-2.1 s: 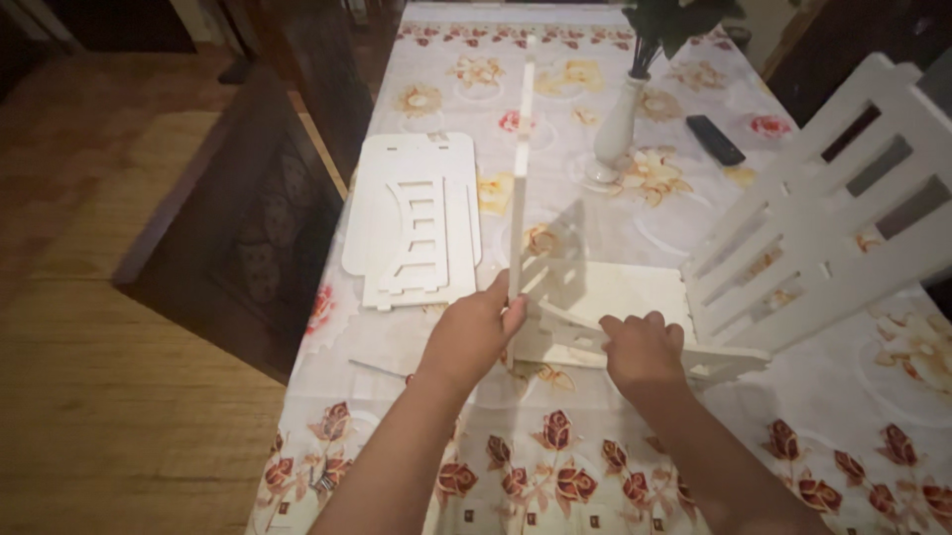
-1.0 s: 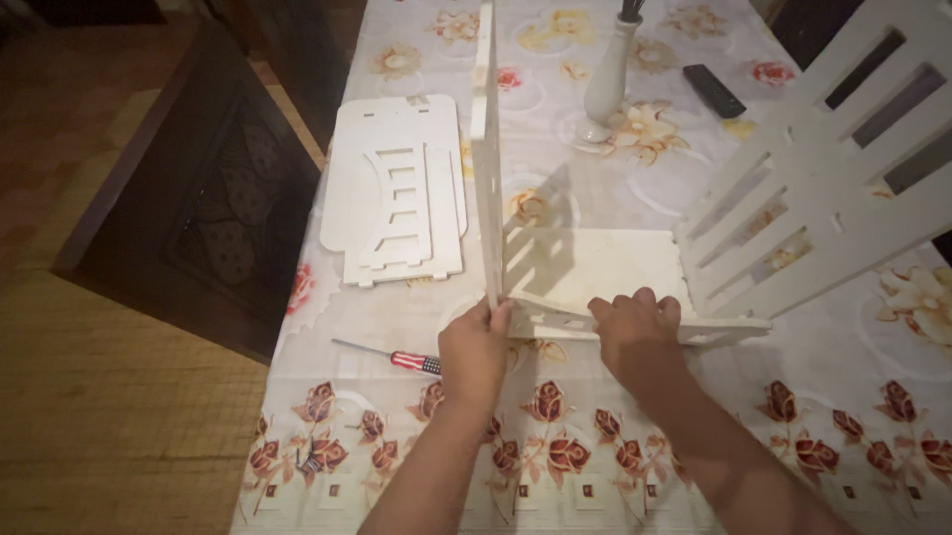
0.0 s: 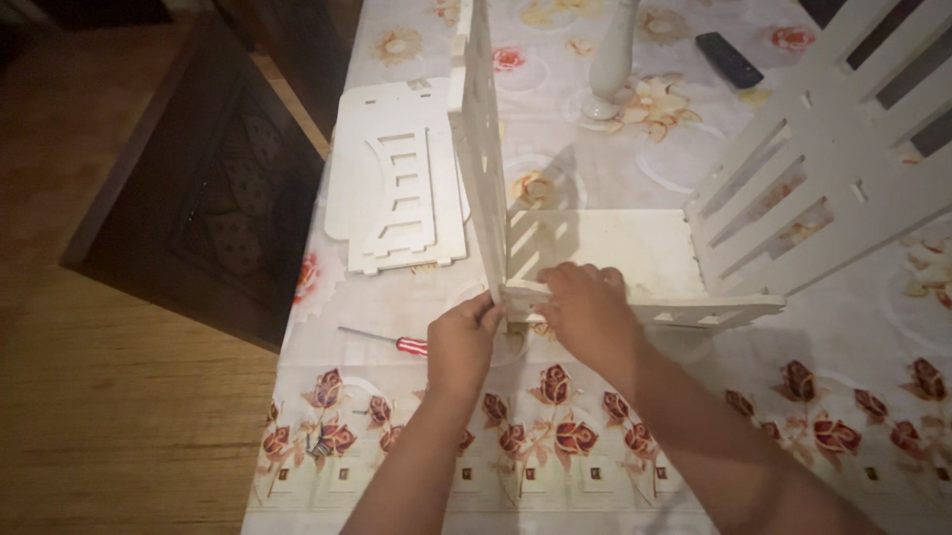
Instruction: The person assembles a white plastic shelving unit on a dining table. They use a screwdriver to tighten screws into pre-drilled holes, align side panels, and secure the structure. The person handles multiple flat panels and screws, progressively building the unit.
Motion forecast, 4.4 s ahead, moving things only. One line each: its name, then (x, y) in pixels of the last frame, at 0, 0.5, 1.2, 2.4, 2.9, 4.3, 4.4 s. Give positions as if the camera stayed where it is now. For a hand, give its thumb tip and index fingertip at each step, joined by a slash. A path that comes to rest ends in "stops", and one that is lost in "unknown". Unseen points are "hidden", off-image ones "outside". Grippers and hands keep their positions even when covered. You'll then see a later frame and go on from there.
white shelf frame with slotted side panels: (617, 238) (611, 239) (612, 233) (610, 226) (601, 220) (595, 230) (596, 227)
white curved rail with square cutouts: (643, 309) (636, 314) (633, 316) (627, 312) (622, 313) (621, 299) (622, 300)
left hand: (501, 308)/(496, 290) (494, 310)/(491, 301) (493, 310)/(485, 318) (484, 319)/(490, 315) (483, 319)/(487, 321) (631, 310)/(633, 310) (631, 308)/(633, 308)
right hand: (539, 309)/(542, 278) (525, 310)/(532, 299) (521, 309)/(527, 295) (517, 306)/(513, 285) (514, 303)/(518, 291) (761, 273)/(751, 259) (757, 270)/(748, 258)

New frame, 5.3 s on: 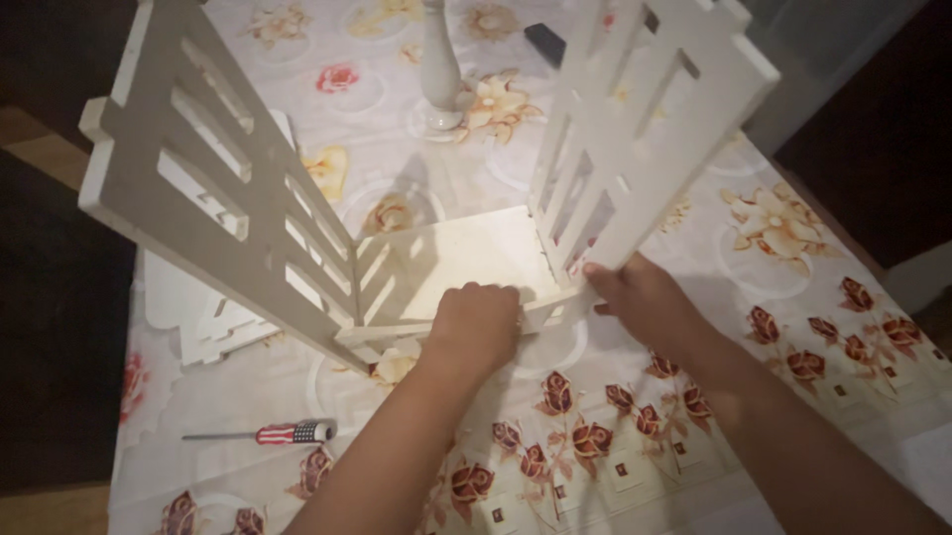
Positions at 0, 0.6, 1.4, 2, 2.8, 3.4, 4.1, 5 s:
white curved rail with square cutouts: (469, 324) (461, 330) (451, 329) (438, 331) (436, 330) (433, 325) (438, 349) (530, 172)
left hand: (512, 328)/(507, 315) (563, 313)/(571, 293) (562, 314)/(557, 302) (555, 312)/(540, 304) (547, 304)/(539, 297) (543, 301)/(534, 296) (461, 368)/(443, 353) (363, 362)/(338, 346)
right hand: (591, 271)/(584, 267) (578, 322)/(569, 262) (585, 273)/(576, 267) (580, 272)/(572, 269) (575, 270)/(566, 267) (569, 246)/(545, 276) (547, 333)/(531, 298) (553, 316)/(549, 302)

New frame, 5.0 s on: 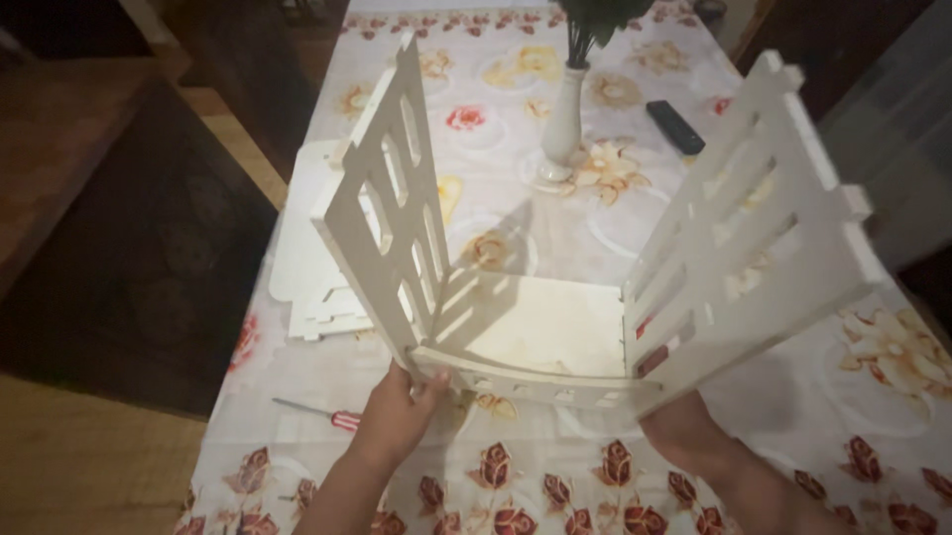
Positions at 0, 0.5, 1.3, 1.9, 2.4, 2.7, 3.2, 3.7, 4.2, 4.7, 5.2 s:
white shelf frame with slotted side panels: (535, 305) (543, 304) (605, 264) (570, 255) (611, 288) (591, 278) (608, 269) (600, 277) (623, 293) stops
white curved rail with square cutouts: (335, 297) (335, 297) (335, 297) (335, 297) (335, 297) (335, 297) (324, 226) (315, 231) (334, 294) (464, 411) (657, 396)
left hand: (446, 376)/(423, 354) (449, 360)/(439, 363) (524, 397)/(505, 389) (543, 386)/(522, 376) (674, 379)/(673, 374) (485, 349)/(487, 320) (356, 318)/(330, 287) (373, 329)/(336, 292) (481, 374)/(473, 367) (568, 401)/(545, 385) (566, 360)/(593, 344)
right hand: (632, 381)/(629, 366) (687, 355)/(673, 351) (592, 367)/(588, 357) (701, 290)/(690, 285) (678, 356)/(754, 302) (665, 340)/(735, 300) (534, 334)/(541, 304) (582, 355)/(592, 310) (561, 411)/(570, 339) (623, 424)/(637, 417) (693, 447)/(701, 431)

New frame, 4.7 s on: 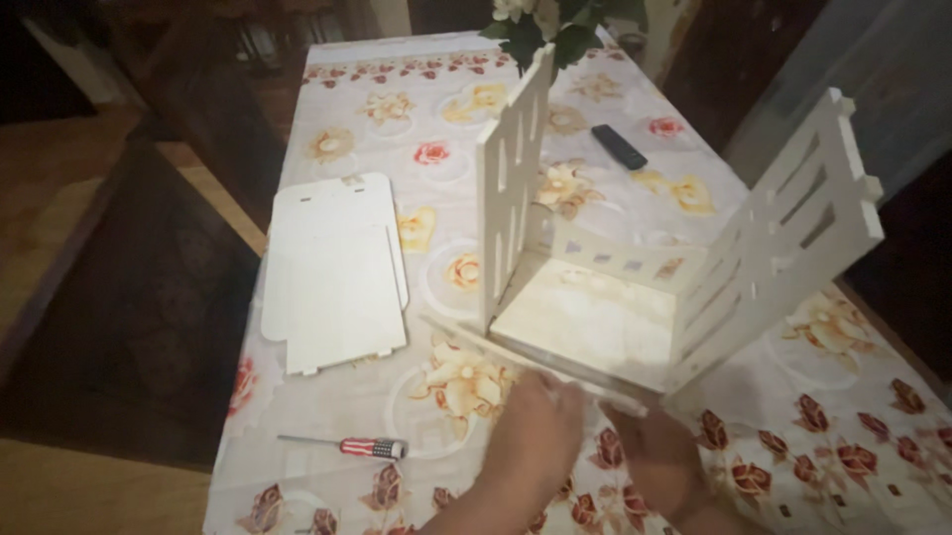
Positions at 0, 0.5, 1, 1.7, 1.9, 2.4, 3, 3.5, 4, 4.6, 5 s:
white shelf frame with slotted side panels: (595, 305) (595, 305) (595, 305) (595, 305) (599, 285) (601, 284) (599, 289) (600, 289) (594, 281) stops
white curved rail with square cutouts: (535, 366) (600, 361) (602, 362) (582, 340) (578, 333) (576, 334) (579, 336) (582, 341) (569, 329) (572, 325) (574, 322)
left hand: (570, 394)/(546, 383) (561, 360)/(583, 342) (561, 351)/(578, 344) (513, 317)/(496, 303) (494, 310)/(481, 279) (481, 317)/(488, 290) (496, 335)/(488, 310) (532, 346)/(513, 316) (652, 363)/(661, 354) (651, 348)/(652, 349) (656, 341)/(657, 345)
right hand: (617, 414)/(627, 407) (681, 425)/(684, 411) (659, 420)/(707, 398) (589, 349)/(592, 340) (584, 344)/(589, 339) (573, 342)/(580, 340) (569, 341)/(574, 339) (614, 379)/(647, 368) (686, 347)/(687, 334) (715, 352)/(698, 342) (716, 349)/(691, 351)

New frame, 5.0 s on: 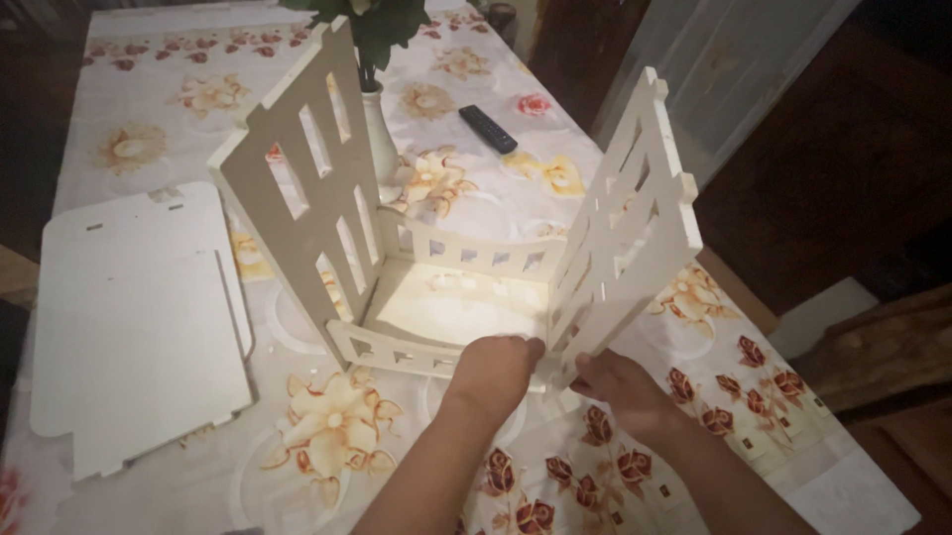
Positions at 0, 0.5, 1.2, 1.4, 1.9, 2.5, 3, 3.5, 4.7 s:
white shelf frame with slotted side panels: (461, 294) (461, 296) (457, 299) (458, 302) (465, 297) (460, 296) (458, 301) (460, 301) (366, 297)
white curved rail with square cutouts: (437, 358) (438, 362) (438, 369) (436, 370) (510, 377) stops
left hand: (525, 360)/(528, 363) (530, 362)/(532, 363) (532, 367)/(536, 371) (530, 367)/(536, 370) (339, 312)/(239, 311) (352, 319)/(339, 333) (350, 330)/(331, 348) (351, 338)/(338, 359) (352, 398)/(384, 388)
right hand: (583, 356)/(565, 357) (590, 351)/(574, 354) (591, 359)/(575, 355) (583, 361)/(571, 360) (551, 393)/(560, 341) (542, 366)/(546, 351) (529, 404)/(551, 358) (545, 419)/(540, 385) (525, 358)/(540, 286)

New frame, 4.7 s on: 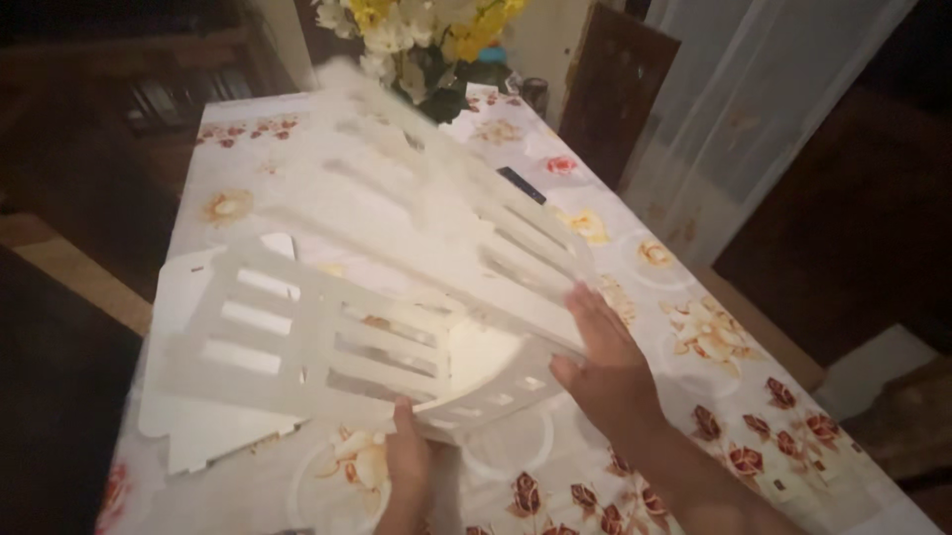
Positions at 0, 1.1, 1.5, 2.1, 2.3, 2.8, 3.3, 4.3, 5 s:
white shelf frame with slotted side panels: (416, 305) (433, 295) (433, 306) (435, 313) (438, 311) (462, 300) (461, 299) (454, 312) (454, 312)
screwdriver with stars-and-stripes handle: (255, 512) (255, 512) (255, 512) (255, 512) (255, 512) (255, 512) (255, 512) (239, 534) (171, 487)
left hand: (400, 397)/(428, 392) (486, 397)/(536, 411) (489, 399)/(539, 418) (503, 402)/(541, 421) (512, 405)/(529, 429) (305, 532)/(298, 484) outside/(266, 502) outside (61, 461)/(74, 442)
right hand: (558, 360)/(572, 294) (574, 329)/(563, 258) (563, 336)/(550, 265) (564, 344)/(542, 277) (561, 341)/(539, 266) (561, 328)/(524, 269) (573, 326)/(540, 274) (303, 524)/(308, 504) (236, 447)/(238, 420)

